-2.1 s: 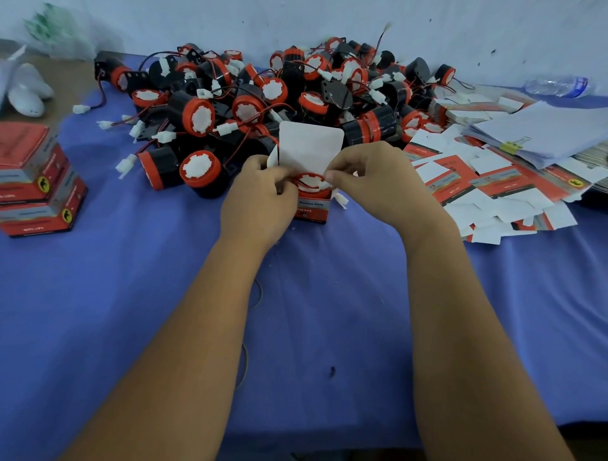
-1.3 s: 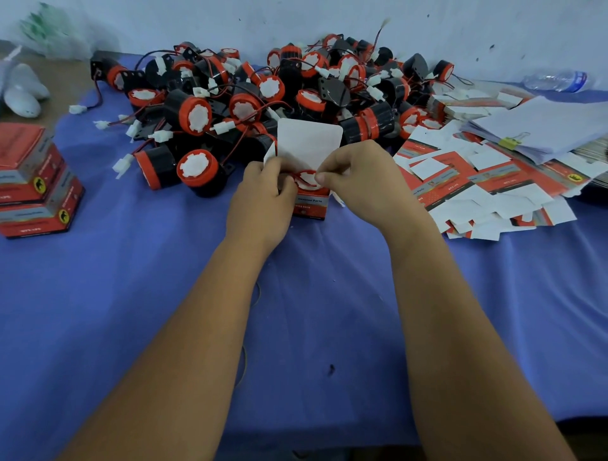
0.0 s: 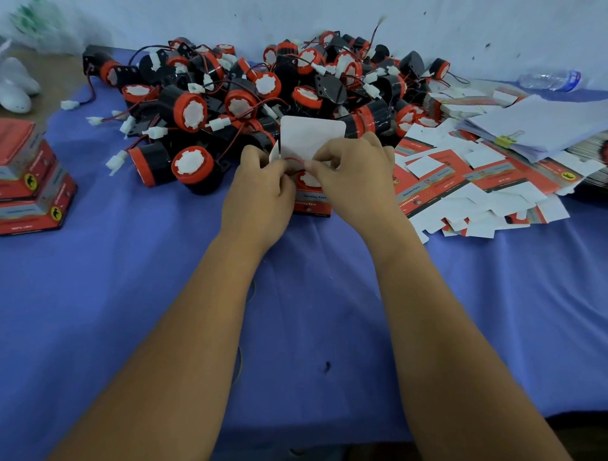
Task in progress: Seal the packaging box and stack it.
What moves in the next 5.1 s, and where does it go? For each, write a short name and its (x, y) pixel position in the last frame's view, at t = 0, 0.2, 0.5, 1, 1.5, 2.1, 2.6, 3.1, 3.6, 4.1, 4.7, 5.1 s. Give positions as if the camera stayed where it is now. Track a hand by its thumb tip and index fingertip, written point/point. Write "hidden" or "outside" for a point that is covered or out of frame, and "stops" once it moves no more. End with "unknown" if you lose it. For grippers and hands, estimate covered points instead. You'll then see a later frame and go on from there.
black and red headlamp: (308, 180) (301, 176) (304, 177) (305, 177) (307, 176) (302, 179) (295, 179) (299, 176) (310, 173) (310, 174) hidden hidden
left hand: (284, 171)/(293, 157) (285, 172)/(296, 153) (285, 172)/(294, 170) (297, 179)/(292, 181) (297, 169)/(290, 179) (295, 178)/(278, 146) (276, 155)/(284, 147) (274, 184)/(283, 152) (276, 181)/(275, 149) (292, 167)/(299, 155) (287, 167)/(289, 144) (278, 176)/(294, 162)
right hand: (306, 153)/(311, 160) (298, 167)/(299, 173) (301, 177)/(309, 175) (321, 177)/(315, 175) (322, 175)/(318, 177) (310, 166)/(299, 151) (314, 169)/(289, 166) (305, 171)/(293, 159) (301, 172)/(322, 123) (330, 161)/(330, 149) (327, 176)/(307, 161) (328, 177)/(308, 166)

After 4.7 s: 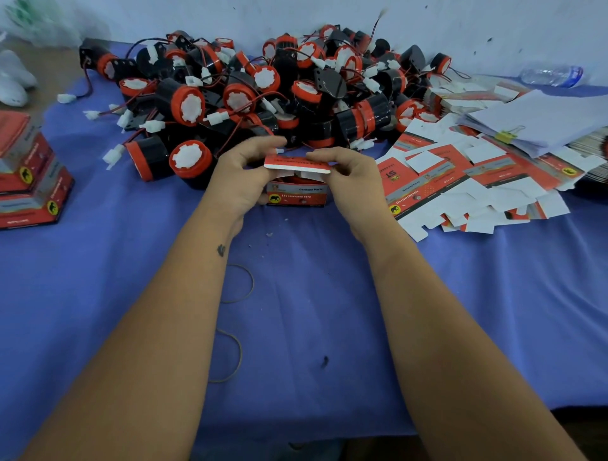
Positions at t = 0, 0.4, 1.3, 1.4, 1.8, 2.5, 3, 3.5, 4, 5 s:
left hand: (286, 162)/(287, 138) (277, 170)/(292, 156) (289, 178)/(293, 153) (289, 175)/(296, 152) (288, 168)/(299, 153) (277, 166)/(276, 156) (279, 172)/(279, 163) (276, 170)/(278, 164) (288, 185)/(278, 175) (299, 186)/(305, 148)
right hand: (326, 171)/(306, 155) (327, 172)/(306, 161) (306, 178)/(307, 155) (307, 174)/(307, 155) (310, 165)/(305, 155) (316, 161)/(307, 153) (315, 167)/(310, 161) (314, 165)/(318, 170) (312, 189)/(315, 167) (328, 172)/(328, 170)

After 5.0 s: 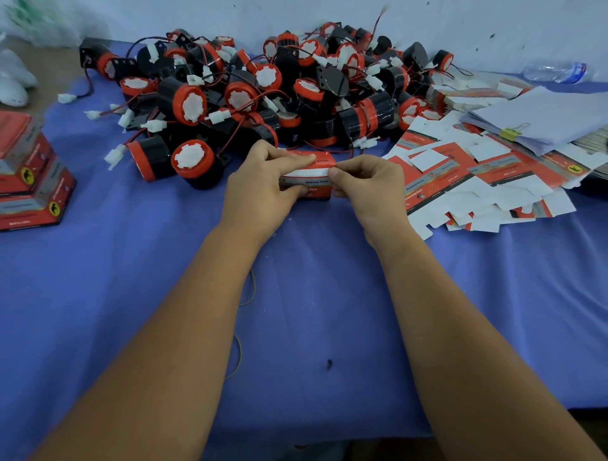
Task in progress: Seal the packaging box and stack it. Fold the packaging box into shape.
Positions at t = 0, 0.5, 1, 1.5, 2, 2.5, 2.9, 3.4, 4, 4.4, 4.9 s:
red cardboard packaging box: (305, 176) (305, 174) (304, 172) (301, 171) (297, 165) (112, 177) (41, 232) (62, 198) stops
red cardboard packaging box: (433, 176) (433, 176) (433, 176) (433, 176) (433, 176) (433, 176) (433, 176) (433, 176) (410, 186) (402, 193) (372, 134)
left hand: (302, 185)/(308, 147) (300, 180)/(303, 152) (288, 173)/(297, 154) (293, 168)/(295, 158) (314, 178)/(300, 148) (147, 178)/(118, 166) (103, 195)/(132, 182) (269, 133)/(288, 137) (332, 195)/(361, 198) (339, 200)/(351, 182) (301, 158)/(281, 118)
right hand: (332, 171)/(332, 169) (325, 182)/(332, 176) (325, 184)/(324, 169) (316, 185)/(311, 173) (318, 173)/(316, 133) (295, 174)/(294, 138) (298, 177)/(290, 164) (355, 167)/(356, 152) (383, 177)/(442, 155) (439, 153)/(430, 172) (420, 147)/(415, 147)

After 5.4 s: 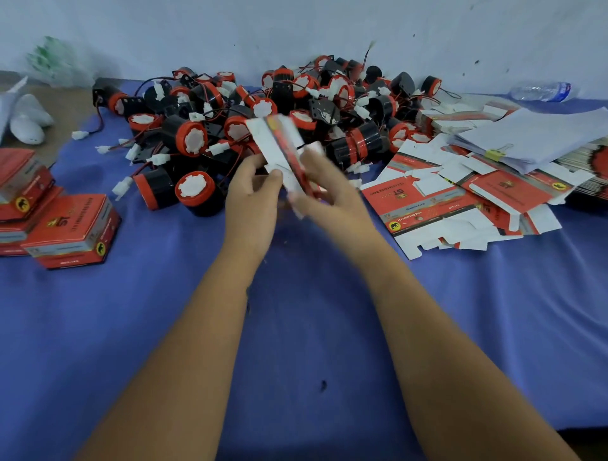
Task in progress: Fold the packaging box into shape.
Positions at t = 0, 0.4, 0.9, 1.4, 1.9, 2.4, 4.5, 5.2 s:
red cardboard packaging box: (293, 162) (288, 169) (279, 157) (279, 161) (281, 181) (312, 176) (294, 199) (294, 199)
left hand: (274, 171)/(284, 156) (245, 158)/(278, 157) (270, 159)/(246, 125) (289, 175)/(254, 117) (273, 182)/(267, 154) (288, 187)/(282, 137) (288, 173)/(271, 145) (272, 174)/(282, 147)
right hand: (293, 192)/(302, 152) (277, 200)/(280, 184) (314, 173)/(303, 178) (300, 203)/(292, 200) (306, 187)/(314, 184) (342, 171)/(337, 190) (310, 187)/(310, 162) (320, 174)/(311, 145)

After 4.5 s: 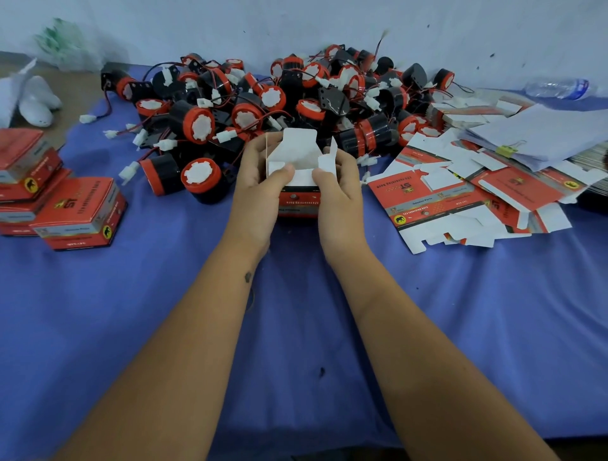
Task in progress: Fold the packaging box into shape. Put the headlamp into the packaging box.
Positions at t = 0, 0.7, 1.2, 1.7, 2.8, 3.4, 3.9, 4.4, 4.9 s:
red cardboard packaging box: (300, 188) (300, 188) (299, 194) (300, 191) (304, 163) (285, 189) (275, 189) (277, 194) (277, 194)
black and red headlamp: (204, 179) (204, 179) (204, 179) (204, 179) (204, 179) (204, 179) (210, 177) (229, 131) (298, 157)
left hand: (295, 162)/(279, 134) (278, 163)/(290, 135) (280, 173)/(289, 164) (290, 185)/(286, 157) (278, 169)/(268, 134) (254, 165)/(228, 117) (228, 190)/(230, 158) (232, 131)/(212, 128) (301, 173)/(288, 148)
right hand: (317, 177)/(317, 152) (327, 164)/(319, 134) (315, 182)/(306, 166) (308, 189)/(312, 158) (342, 156)/(343, 145) (308, 180)/(316, 169) (306, 181)/(313, 167) (296, 172)/(305, 140) (297, 160)/(314, 137)

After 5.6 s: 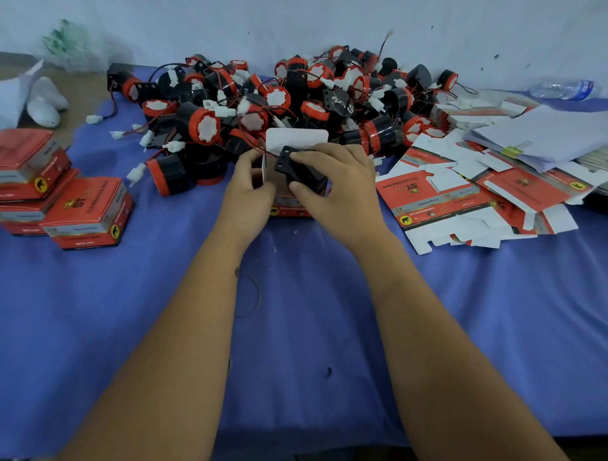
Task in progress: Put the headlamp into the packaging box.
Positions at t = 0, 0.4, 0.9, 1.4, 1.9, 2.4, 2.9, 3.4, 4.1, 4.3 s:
red cardboard packaging box: (288, 197) (286, 197) (287, 201) (294, 198) (306, 196) (307, 197) stops
black and red headlamp: (307, 173) (300, 173) (294, 188) (292, 182) (311, 184) (304, 182) (309, 186) stops
left hand: (270, 182)/(268, 149) (271, 189)/(276, 144) (271, 188)/(263, 137) (274, 174)/(276, 136) (282, 183)/(302, 168) (298, 186)/(274, 137) (298, 180)/(288, 148) (294, 183)/(273, 151) (294, 185)/(282, 176) (294, 185)/(281, 178)
right hand: (294, 183)/(296, 154) (298, 186)/(292, 162) (301, 188)/(295, 185) (303, 172)/(303, 156) (330, 152)/(327, 154) (325, 166)/(323, 167) (328, 161)/(336, 151) (343, 173)/(342, 174) (326, 184)/(330, 154) (329, 184)/(322, 160)

